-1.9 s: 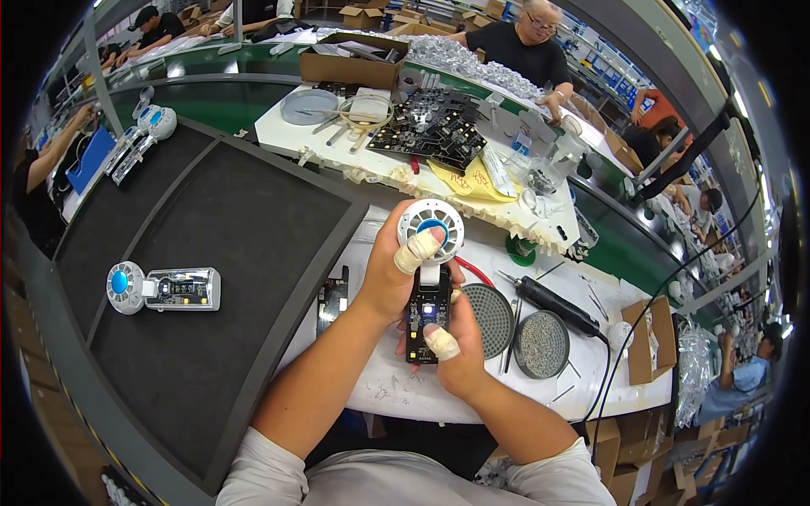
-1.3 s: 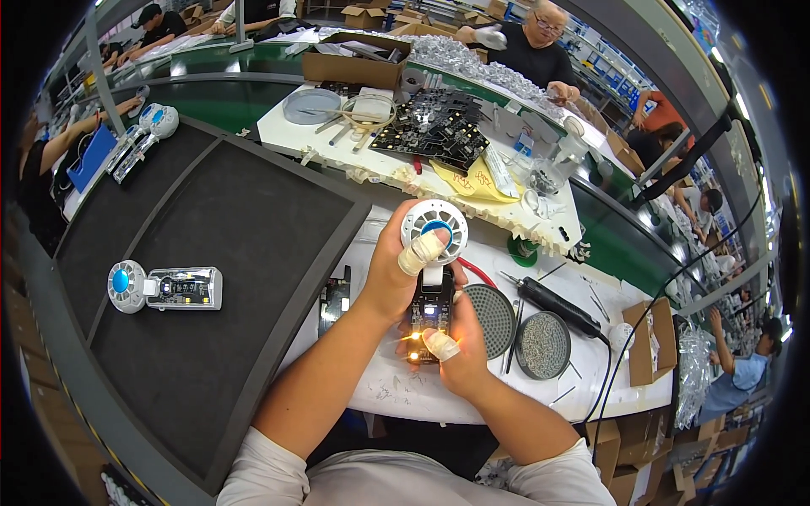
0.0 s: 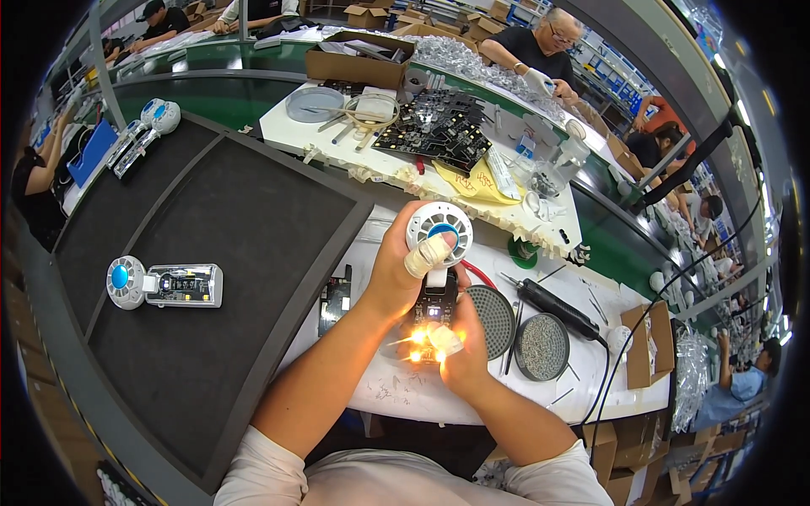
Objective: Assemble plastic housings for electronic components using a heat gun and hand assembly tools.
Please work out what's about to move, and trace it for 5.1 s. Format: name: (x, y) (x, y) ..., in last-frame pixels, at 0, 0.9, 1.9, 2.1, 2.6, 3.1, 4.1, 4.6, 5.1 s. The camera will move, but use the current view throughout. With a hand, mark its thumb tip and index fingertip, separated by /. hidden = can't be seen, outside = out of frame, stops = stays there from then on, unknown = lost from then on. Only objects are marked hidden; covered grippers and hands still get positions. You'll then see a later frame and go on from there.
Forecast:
white-headed handheld fan with black circuit-board handle: (435, 287) hidden (447, 294) (464, 334) (555, 335) (610, 332) (588, 407) (689, 429) (709, 431)

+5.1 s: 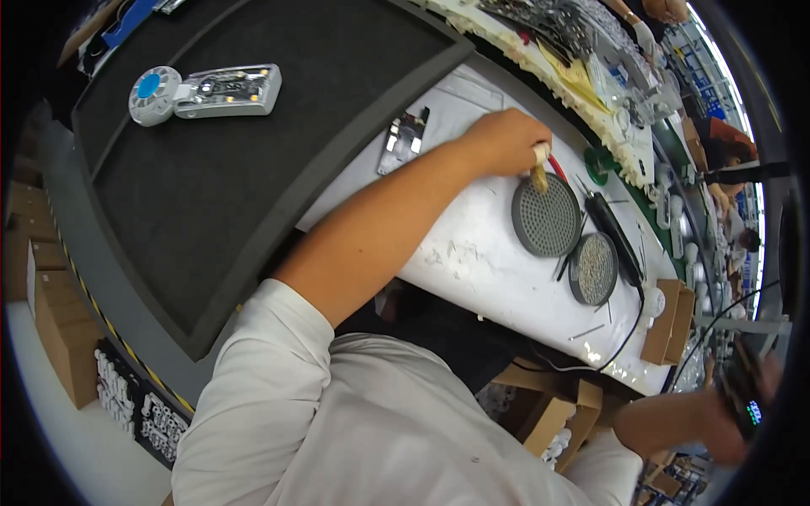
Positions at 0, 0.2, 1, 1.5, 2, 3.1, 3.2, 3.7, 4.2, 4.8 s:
white-headed handheld fan with black circuit-board handle: (747, 411) (667, 321) (565, 138) (548, 109) (579, 179) (607, 132) (590, 127) (592, 152) (590, 151) (594, 142)
black corded electric screwdriver: (615, 238) (615, 238) (615, 238) (612, 235) (638, 249) (711, 246) (703, 245) (653, 233) (654, 232) (665, 248)
left hand: (544, 151)/(539, 153) (557, 140)/(545, 140) (569, 163)/(566, 138) (560, 147)/(553, 113) (570, 218)/(588, 170) (620, 155)/(611, 129) (608, 144)/(598, 123) (606, 156)/(600, 141) (602, 157)/(596, 141) (607, 152)/(597, 135)
right hand: (662, 365)/(675, 326) (646, 284)/(648, 259) (598, 181)/(581, 163) (619, 255)/(624, 242) (636, 291)/(657, 272) (711, 246)/(707, 218) (702, 253)/(701, 220) (674, 265)/(677, 211) (667, 270)/(670, 215) (686, 309)/(665, 226)

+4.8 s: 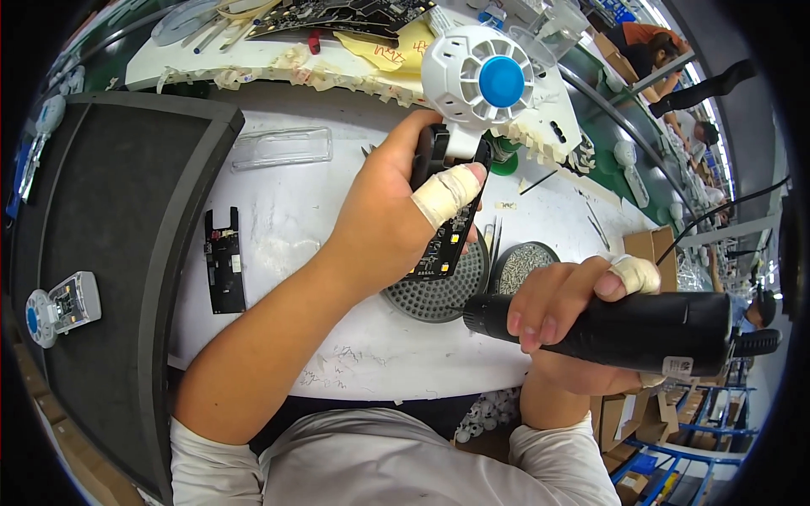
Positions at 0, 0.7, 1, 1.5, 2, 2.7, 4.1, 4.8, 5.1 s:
white-headed handheld fan with black circuit-board handle: (459, 157) (502, 213) (509, 225) (513, 238) (517, 248) (516, 249) (507, 239) stops
black corded electric screwdriver: (607, 329) (645, 379) (636, 386) (634, 381) (650, 358) (655, 350) (650, 359) (639, 364) (642, 364)
left hand: (482, 171)/(466, 138) (514, 219)/(506, 199) (518, 233)/(511, 206) (522, 241)/(515, 213) (524, 252)/(523, 228) (523, 253)/(524, 228) (525, 251)/(512, 230) (521, 242)/(512, 226) (517, 238)/(508, 224)
right hand: (653, 395)/(605, 289) (669, 488)/(718, 394) (646, 500)/(705, 408) (642, 497)/(704, 402) (701, 447)/(722, 358) (711, 427)/(724, 339) (699, 447)/(727, 361) (670, 471)/(713, 360) (666, 473)/(711, 365)

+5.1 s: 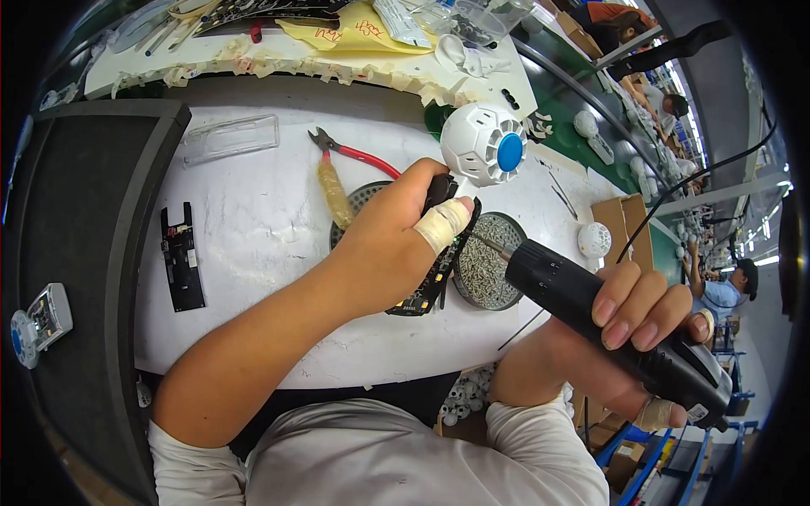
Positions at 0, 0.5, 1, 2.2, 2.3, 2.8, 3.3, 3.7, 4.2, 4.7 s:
white-headed handheld fan with black circuit-board handle: (458, 207) (442, 202) (448, 208) (447, 202) (446, 202) (446, 198) (450, 205) stops
black corded electric screwdriver: (620, 329) (621, 325) (615, 326) hidden hidden (621, 335) (611, 334) (610, 336) (607, 341) (622, 357)
left hand: (468, 203)/(461, 192) (449, 189)/(456, 187) (458, 193)/(466, 198) unknown

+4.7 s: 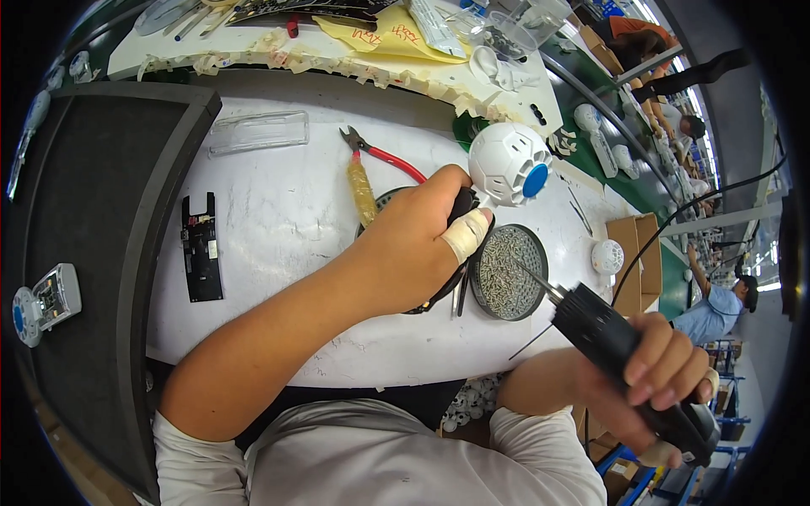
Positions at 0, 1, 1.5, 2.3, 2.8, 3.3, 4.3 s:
white-headed handheld fan with black circuit-board handle: (478, 215) (442, 174) (441, 166) (458, 182) (460, 184) (455, 180) (446, 172)
black corded electric screwdriver: (633, 369) (592, 300) (611, 330) (606, 348) (606, 345) (604, 352) (587, 377)
left hand: (487, 214)/(474, 203) (464, 171)/(454, 136) (453, 167)/(448, 143) (466, 185)/(458, 163) (466, 187)/(455, 161) (461, 182)/(456, 160) (454, 171)/(447, 151)
right hand: (655, 475)/(704, 377) (656, 377)/(603, 238) (674, 408)/(661, 305) (672, 430)/(685, 341) (670, 432)/(678, 338) (668, 435)/(683, 342) (600, 484)/(635, 391)

